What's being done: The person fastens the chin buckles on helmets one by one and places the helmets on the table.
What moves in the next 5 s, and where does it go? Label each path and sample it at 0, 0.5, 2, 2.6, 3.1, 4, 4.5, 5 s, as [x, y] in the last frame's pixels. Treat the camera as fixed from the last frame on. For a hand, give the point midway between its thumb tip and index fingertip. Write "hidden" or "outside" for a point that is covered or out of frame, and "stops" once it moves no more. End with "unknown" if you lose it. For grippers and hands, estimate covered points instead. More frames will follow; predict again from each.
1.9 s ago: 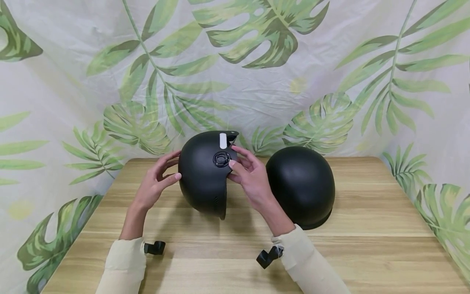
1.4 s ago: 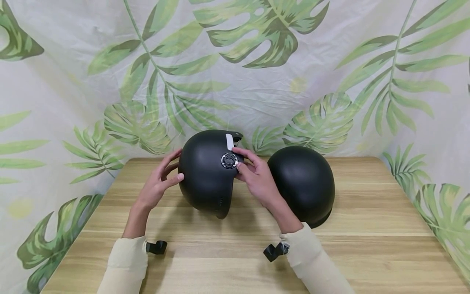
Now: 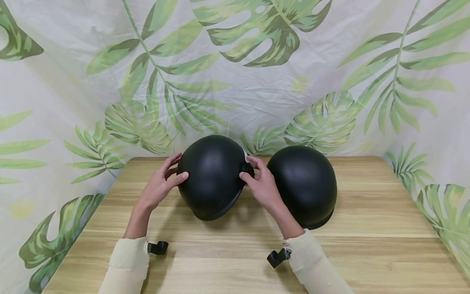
left hand: [177, 162] [177, 164] [184, 170] [183, 172] [180, 171] [223, 159] [256, 158] [265, 160]
right hand: [234, 164] [232, 167] [231, 171] [228, 172] unknown

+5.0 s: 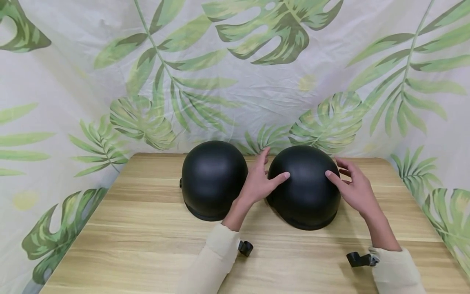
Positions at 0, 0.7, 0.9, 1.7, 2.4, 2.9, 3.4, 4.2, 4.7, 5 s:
black helmet: [303, 187] [303, 186] [303, 186] [301, 179] [299, 174] [298, 172] [299, 170] [299, 169] [301, 167] [303, 167]
left hand: [270, 159] [269, 168] [271, 168] [269, 161] [267, 156] [268, 154] [268, 151] [270, 150] [274, 152] [278, 151]

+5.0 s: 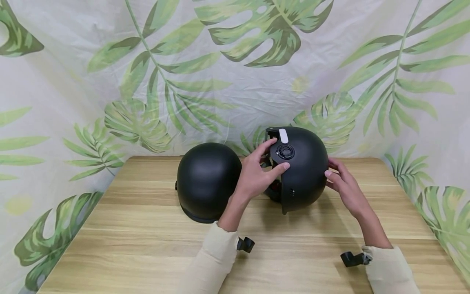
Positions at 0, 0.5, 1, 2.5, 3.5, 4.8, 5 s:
black helmet: [297, 167] [300, 169] [301, 167] [305, 174] [309, 174] stops
left hand: [273, 152] [277, 153] [270, 158] [265, 174] [267, 168] stops
right hand: [314, 164] [317, 159] [321, 159] [331, 157] [336, 157] [333, 165] [333, 167]

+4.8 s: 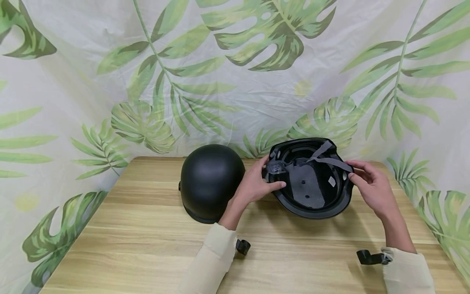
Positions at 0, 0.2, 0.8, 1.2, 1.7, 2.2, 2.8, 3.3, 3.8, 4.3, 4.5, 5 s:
black helmet: [310, 178] [309, 179] [312, 179] [311, 179] [311, 179] [314, 185] [314, 186] [318, 186] stops
left hand: [267, 167] [268, 167] [269, 169] [269, 168] [267, 166] [268, 171] [267, 173] [268, 175] [256, 171] [256, 174] [260, 177] [265, 178]
right hand: [335, 167] [335, 169] [337, 168] [336, 170] [336, 171] [341, 173] [330, 163] [298, 169] [278, 174] [272, 178] stops

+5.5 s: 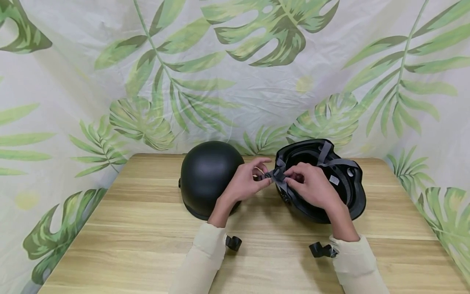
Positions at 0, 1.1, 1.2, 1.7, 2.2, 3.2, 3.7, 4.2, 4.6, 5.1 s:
left hand: [263, 170] [252, 148] [252, 147] [260, 144] [284, 153] [298, 171] stops
right hand: [275, 178] [304, 156] [308, 156] [326, 156] [330, 163] [316, 167] [315, 167] [309, 168] [309, 170] [304, 171]

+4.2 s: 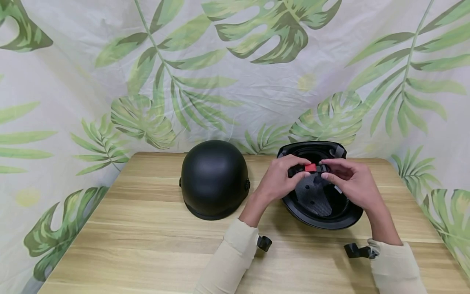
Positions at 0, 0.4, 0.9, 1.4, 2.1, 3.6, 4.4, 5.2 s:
left hand: [300, 169] [300, 170] [299, 172] [295, 176] [294, 180] [272, 165] [276, 165] [279, 165]
right hand: [311, 168] [311, 170] [306, 171] [304, 177] [301, 182] [345, 177] [344, 176] [335, 179]

